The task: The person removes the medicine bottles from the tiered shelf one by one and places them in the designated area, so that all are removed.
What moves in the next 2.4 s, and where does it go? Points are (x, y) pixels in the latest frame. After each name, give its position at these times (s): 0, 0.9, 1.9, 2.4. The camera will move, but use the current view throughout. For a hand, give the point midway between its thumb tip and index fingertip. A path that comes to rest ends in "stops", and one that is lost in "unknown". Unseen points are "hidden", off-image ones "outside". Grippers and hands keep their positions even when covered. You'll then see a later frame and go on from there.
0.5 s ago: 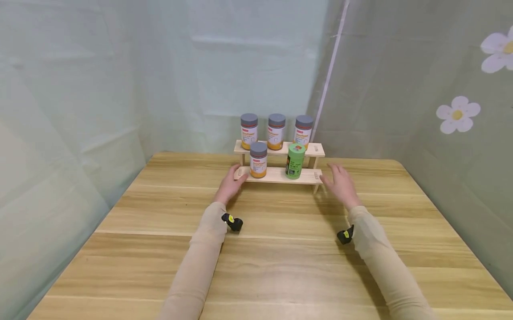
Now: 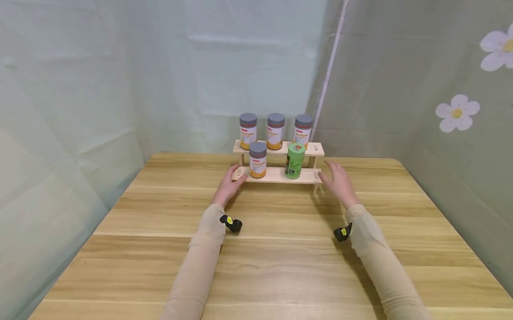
right hand: (315, 165) (312, 146) (303, 132) (300, 127)

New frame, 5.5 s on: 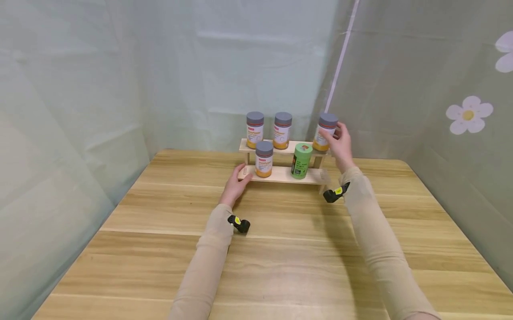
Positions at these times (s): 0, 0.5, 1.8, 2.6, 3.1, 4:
gray-capped medicine bottle with white and orange label: (325, 132) (330, 133) (342, 139) (349, 142) (349, 149) (351, 157)
right hand: (318, 125) (323, 126) (336, 132) (343, 134) (343, 142) (345, 151)

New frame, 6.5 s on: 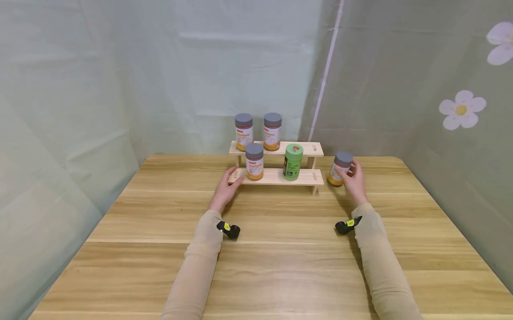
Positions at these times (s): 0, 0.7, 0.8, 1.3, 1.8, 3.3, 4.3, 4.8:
right hand: (335, 162) (333, 163) (332, 163) (333, 164) (333, 162) (339, 155) (338, 146) (329, 139)

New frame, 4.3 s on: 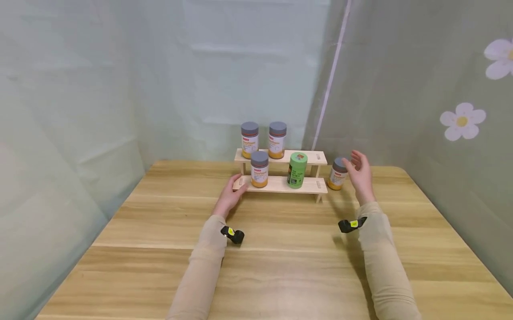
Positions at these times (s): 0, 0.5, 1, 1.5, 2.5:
right hand: (342, 154) (333, 147) (316, 143) (305, 138) (283, 131)

